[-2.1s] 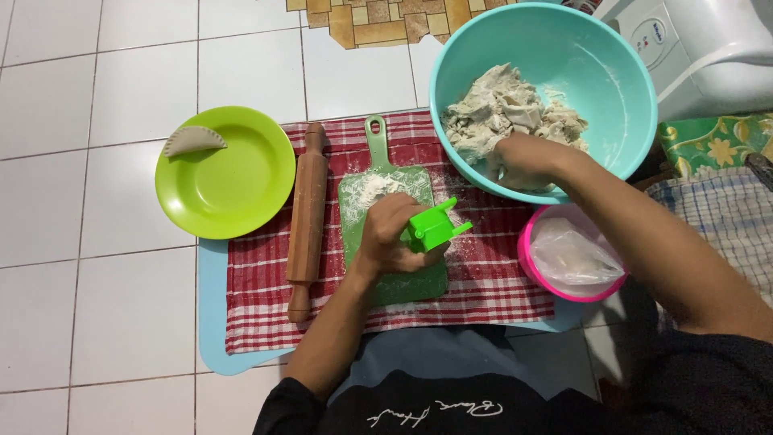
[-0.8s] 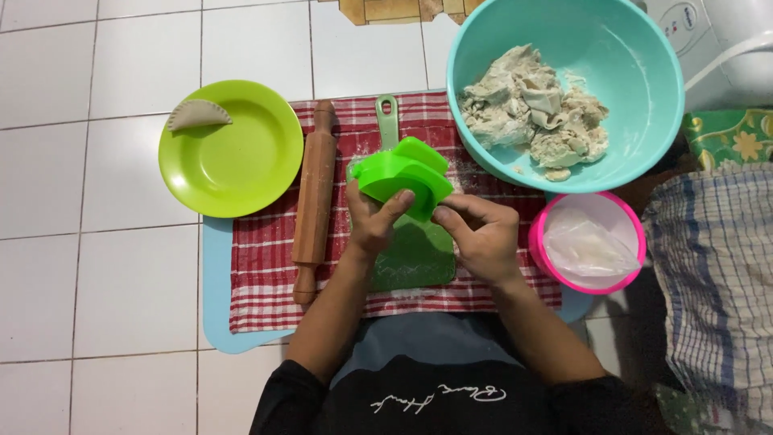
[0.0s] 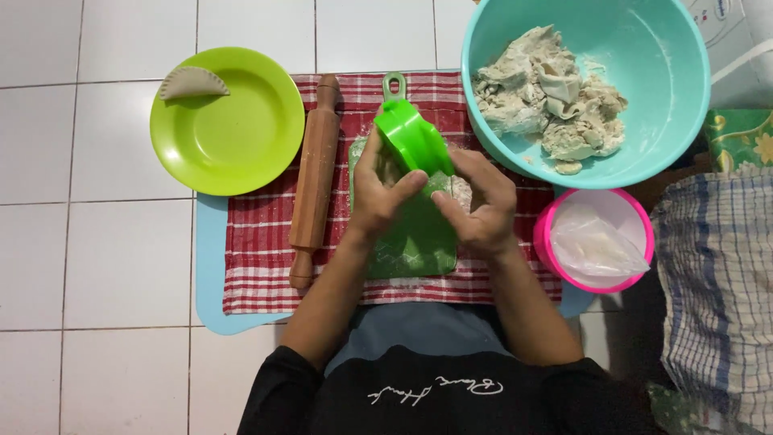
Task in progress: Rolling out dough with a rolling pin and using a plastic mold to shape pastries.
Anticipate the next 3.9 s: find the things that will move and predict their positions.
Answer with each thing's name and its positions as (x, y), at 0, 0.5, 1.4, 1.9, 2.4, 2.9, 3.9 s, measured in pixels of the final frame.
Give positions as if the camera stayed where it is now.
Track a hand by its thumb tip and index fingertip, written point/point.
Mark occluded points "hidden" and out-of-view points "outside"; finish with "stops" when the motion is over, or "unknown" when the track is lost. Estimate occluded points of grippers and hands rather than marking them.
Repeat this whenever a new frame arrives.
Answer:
green plastic pastry mold: (413, 140) (428, 148) (430, 168) (409, 218) (424, 174) (436, 164) (419, 95)
half-moon crimped pastry: hidden (427, 152) (449, 160) (407, 217) (429, 190) (437, 192) (397, 139)
left hand: (434, 177)/(400, 114) (426, 182)/(398, 110) (381, 160)/(391, 128) (381, 194)/(390, 194) (400, 178)/(410, 168) (411, 174)/(419, 166) (386, 84)/(373, 61)
right hand: (432, 190)/(442, 153) (458, 162)/(459, 149) (427, 211)/(489, 120) (440, 227)/(454, 160) (440, 198)/(430, 179) (448, 189)/(438, 184) (421, 144)/(413, 135)

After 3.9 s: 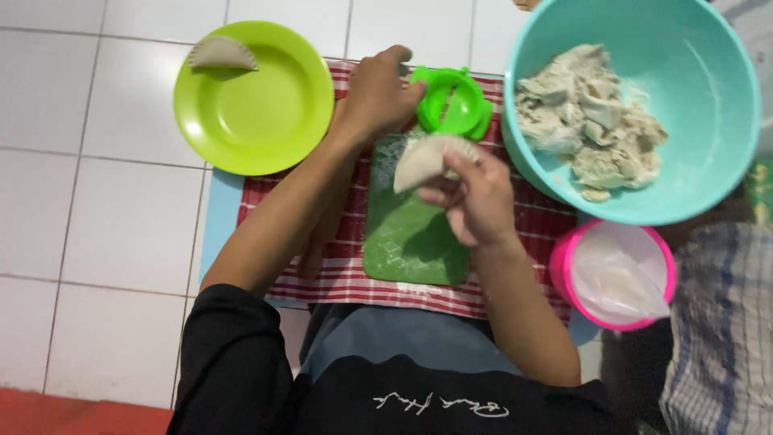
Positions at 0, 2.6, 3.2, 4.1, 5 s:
green plastic pastry mold: (452, 103) (437, 99) (455, 139) (454, 108) (454, 108)
half-moon crimped pastry: (432, 160) (267, 69) stops
small piece of dough: hidden hidden hidden (593, 102) (584, 79)
left hand: (417, 86)/(405, 59) (262, 12)/(251, 6) (463, 151)/(464, 133) (546, 145)/(531, 135) (590, 28)/(603, 53)
right hand: (449, 157)/(441, 146) (291, 34)/(292, 18) (508, 203)/(502, 165) (616, 112)/(599, 106) (605, 130)/(625, 72)

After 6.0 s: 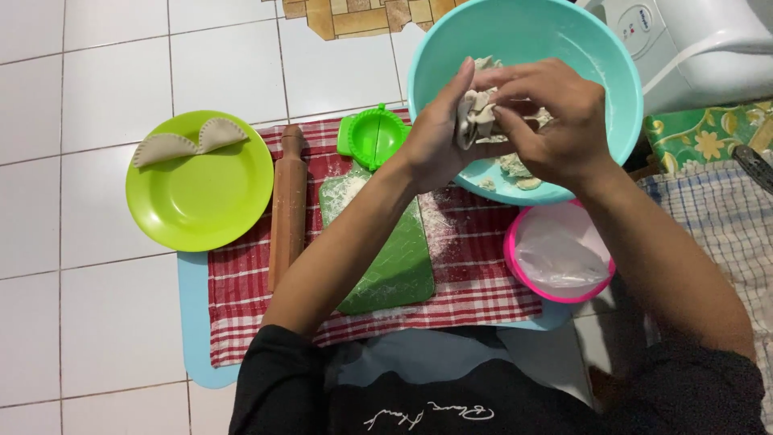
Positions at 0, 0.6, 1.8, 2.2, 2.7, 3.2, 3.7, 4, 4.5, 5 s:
small piece of dough: (479, 114) (494, 90) (527, 75) (532, 73) (501, 82) (504, 95) (518, 76) (527, 67) (504, 99) (493, 88)
left hand: (466, 66)/(519, 79) (487, 104)/(490, 79) (521, 138)/(519, 98) (481, 95)/(488, 110) (519, 127)/(515, 105) (522, 128)/(507, 114) (529, 133)/(517, 121) (509, 119)/(502, 131) (506, 121)/(510, 100) (496, 87)/(486, 56)
right hand: (498, 108)/(497, 102) (511, 91)/(511, 70) (545, 34)/(548, 34) outside (524, 51)/(523, 52) (536, 64)/(521, 42) (559, 30)/(553, 22) (570, 29)/(571, 20) (510, 118)/(504, 83) (488, 121)/(475, 118)

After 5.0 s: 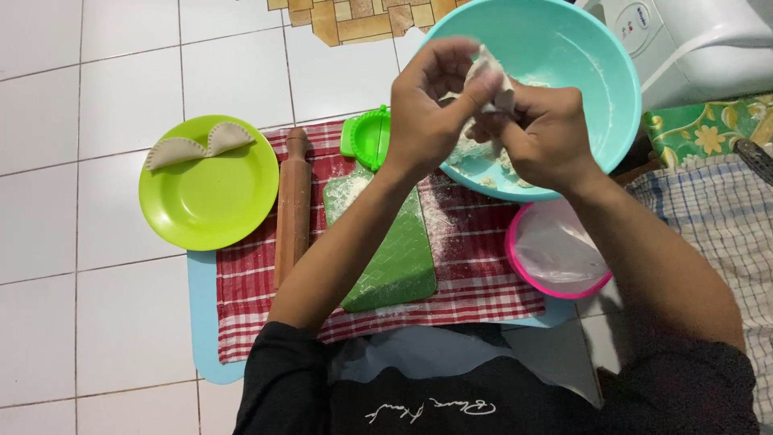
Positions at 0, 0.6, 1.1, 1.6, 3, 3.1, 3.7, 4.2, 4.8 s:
small piece of dough: (492, 85) (500, 89) (502, 81) (506, 75) (498, 84) (495, 87) (495, 112) (495, 108) (500, 102)
left hand: (494, 83)/(483, 54) (500, 94)/(486, 80) (489, 81)/(483, 56) (490, 79)/(500, 57) (500, 102)/(491, 50) (496, 98)/(487, 62) (500, 78)/(500, 100) (486, 88)/(511, 79) (492, 85)/(510, 75)
right hand: (488, 118)/(475, 115) (516, 93)/(508, 79) (513, 115)/(509, 53) (496, 104)/(514, 41) (523, 90)/(527, 72) (518, 98)/(520, 74) (480, 123)/(489, 100) (485, 127)/(507, 82) (510, 98)/(523, 90)

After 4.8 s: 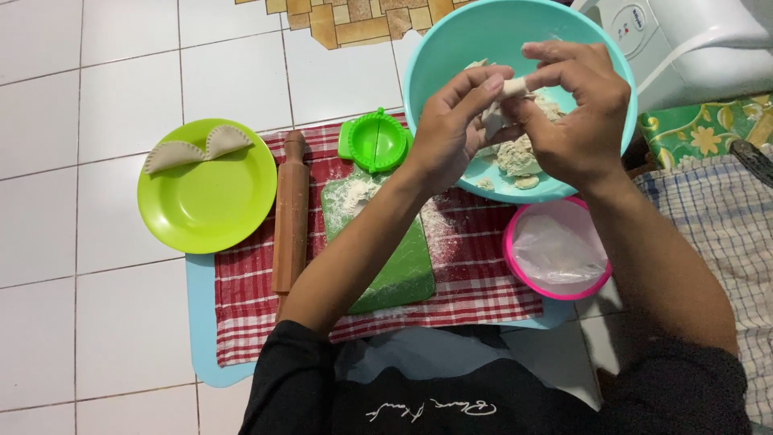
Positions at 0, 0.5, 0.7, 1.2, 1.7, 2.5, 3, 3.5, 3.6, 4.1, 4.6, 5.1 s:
small piece of dough: (500, 103) (493, 99) (492, 97) (504, 103) (507, 86) (499, 78) (498, 81) (506, 87) (507, 87) (517, 72) (510, 87) (511, 80)
left hand: (492, 85)/(510, 75) (497, 103)/(499, 77) (497, 102)/(496, 68) (499, 107)/(503, 89) (493, 94)/(492, 84) (492, 95)/(479, 89) (495, 86)/(490, 80) (498, 84)/(498, 81) (497, 80)/(495, 87) (509, 103)/(508, 78) (518, 107)/(531, 66) (488, 81)/(494, 62)
right hand: (510, 98)/(523, 90) (500, 122)/(505, 76) (515, 113)/(514, 83) (519, 103)/(516, 91) (503, 122)/(507, 95) (490, 112)/(509, 72) (512, 100)/(514, 59) (511, 110)/(519, 65) (499, 114)/(511, 75) (530, 84)/(513, 79) (527, 102)/(513, 76) (542, 71)/(536, 50)

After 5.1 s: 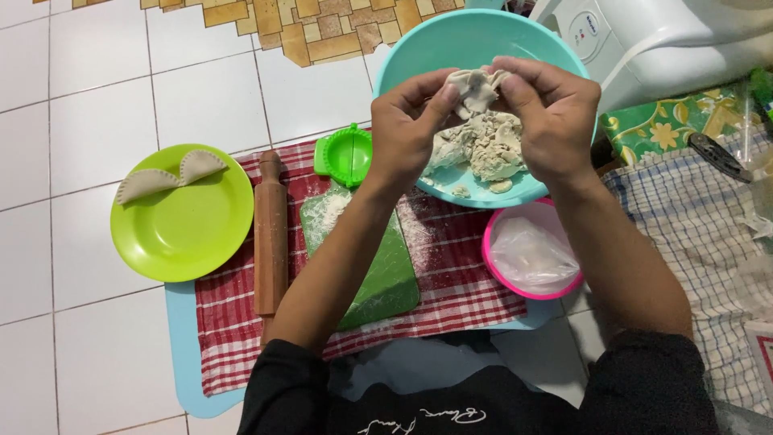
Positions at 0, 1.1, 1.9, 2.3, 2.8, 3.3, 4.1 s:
small piece of dough: (476, 91) (487, 120) (436, 122) (436, 101) (424, 114) (413, 117) (412, 116)
left hand: (454, 93)/(459, 74) (480, 117)/(481, 117) (420, 73)/(490, 64) (407, 61)/(455, 50) (395, 75)/(442, 72) (381, 81)/(424, 74) (382, 84)/(418, 78)
right hand: (505, 81)/(497, 61) (478, 133)/(486, 111) (447, 174)/(435, 114) (526, 78)/(526, 58) (489, 137)/(490, 111) (494, 110)/(486, 103) (454, 149)/(452, 126)

